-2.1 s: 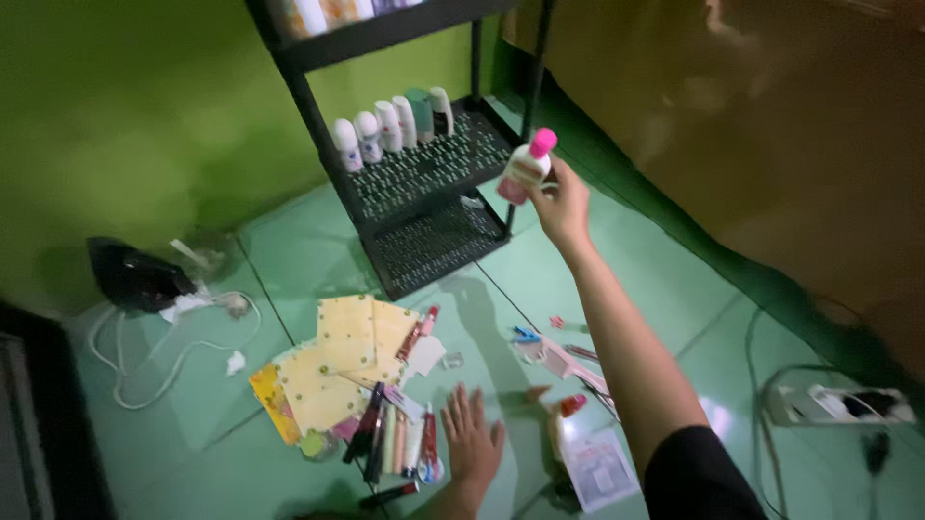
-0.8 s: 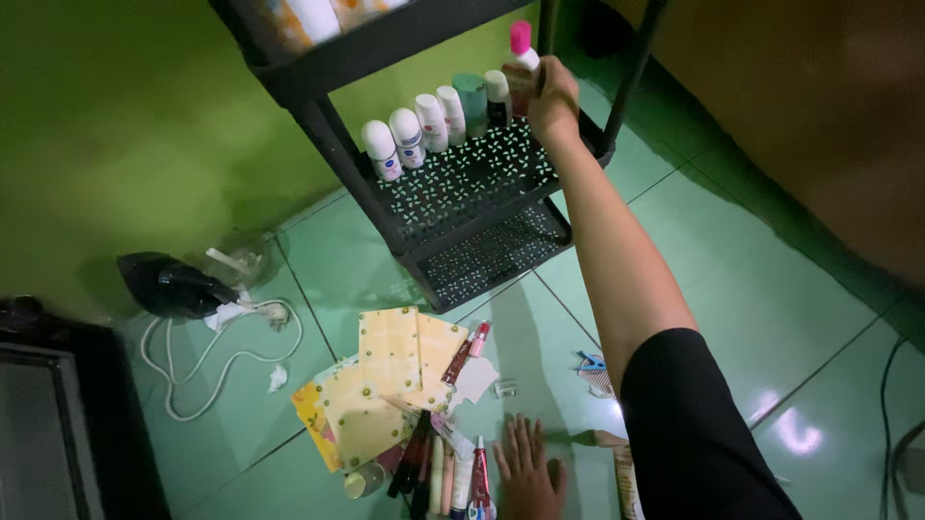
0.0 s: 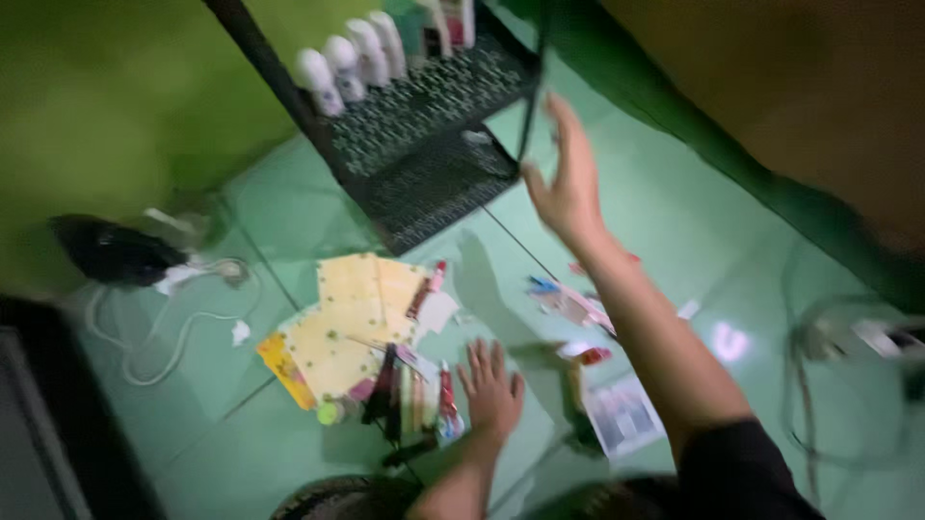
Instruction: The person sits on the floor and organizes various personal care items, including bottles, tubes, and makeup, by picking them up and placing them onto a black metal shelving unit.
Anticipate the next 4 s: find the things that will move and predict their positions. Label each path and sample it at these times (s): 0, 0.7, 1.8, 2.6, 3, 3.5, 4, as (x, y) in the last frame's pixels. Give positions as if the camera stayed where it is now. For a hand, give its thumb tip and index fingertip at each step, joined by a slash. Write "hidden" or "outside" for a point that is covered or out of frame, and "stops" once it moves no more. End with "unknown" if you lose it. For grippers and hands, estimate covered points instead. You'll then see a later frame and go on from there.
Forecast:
orange bottle with red cap: (590, 357) (590, 357) (587, 365) (576, 399) (558, 403) (592, 329) (425, 107)
left hand: (519, 377)/(494, 343) (557, 452)/(510, 407) (555, 501)/(535, 458) (567, 454)/(552, 418) (556, 452)/(545, 429) (503, 461)/(477, 410) (483, 421)/(452, 386)
right hand: (527, 167)/(550, 109) (709, 396)/(746, 378) (596, 387)/(609, 367) (613, 411)/(607, 391) (584, 446)/(576, 416) (591, 350)/(597, 337) (418, 122)/(423, 98)

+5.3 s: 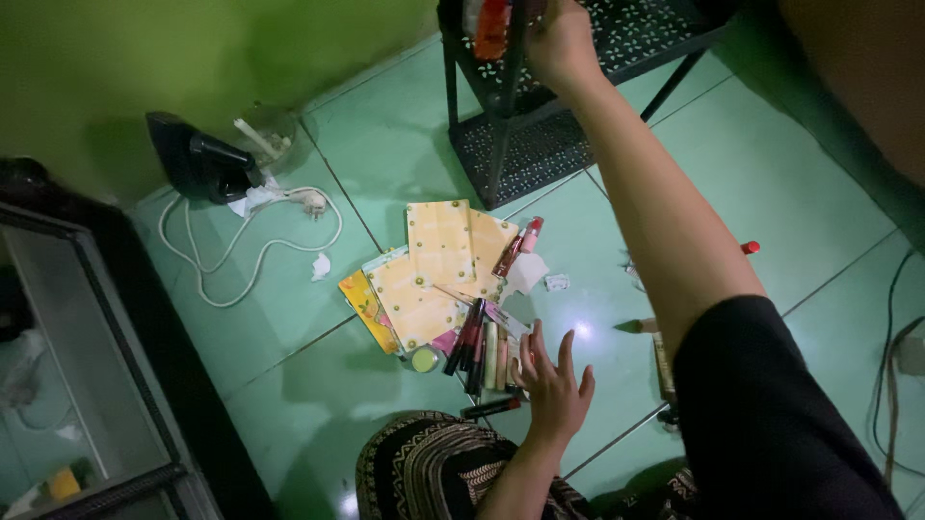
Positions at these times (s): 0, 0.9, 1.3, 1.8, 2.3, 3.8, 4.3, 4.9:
orange bottle with red cap: (491, 25) hidden hidden hidden hidden (481, 5) stops
cream-yellow tube: (663, 368) (663, 368) (663, 368) (663, 368) (706, 333) outside (507, 1) outside
left hand: (588, 368)/(567, 333) (572, 376)/(551, 330) (609, 430)/(614, 377) (602, 417)/(613, 374) (600, 415)/(612, 374) (592, 355)/(562, 326) stops
right hand: (524, 26)/outside (721, 351)/(741, 333) (786, 351)/(806, 344) (673, 354)/(699, 330) (681, 342)/(693, 337) (533, 5)/outside (499, 23)/outside (511, 28)/outside

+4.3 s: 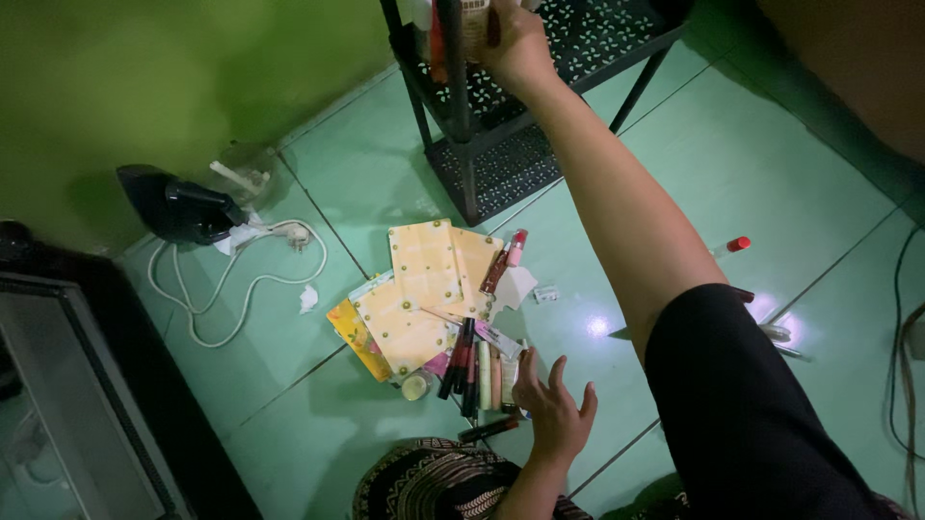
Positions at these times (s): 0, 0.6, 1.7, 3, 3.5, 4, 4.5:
cream-yellow tube: (474, 25) (477, 18) hidden (501, 3) (501, 3) (501, 3) hidden
small pinkish-brown tube: (648, 323) (648, 323) (648, 323) (636, 389) (611, 416) (587, 396) (580, 391)
left hand: (588, 384)/(558, 356) (587, 383)/(558, 356) (592, 420)/(589, 376) (613, 446)/(600, 395) (610, 444)/(607, 417) (593, 434)/(588, 400) (595, 431)/(588, 400)
right hand: (469, 46)/(480, 12) (482, 51)/(495, 13) (693, 390)/(697, 375) (662, 410)/(658, 400) (635, 448)/(636, 421) (615, 441)/(615, 414) (604, 433)/(607, 399)

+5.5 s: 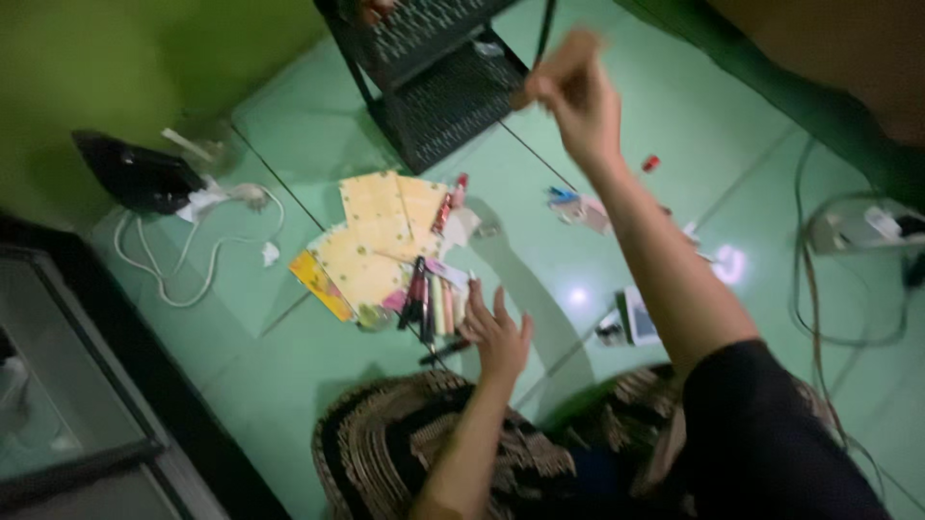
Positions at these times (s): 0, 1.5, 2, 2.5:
left hand: (526, 316)/(497, 288) (526, 319)/(502, 291) (541, 331)/(525, 297) (453, 304)/(395, 289)

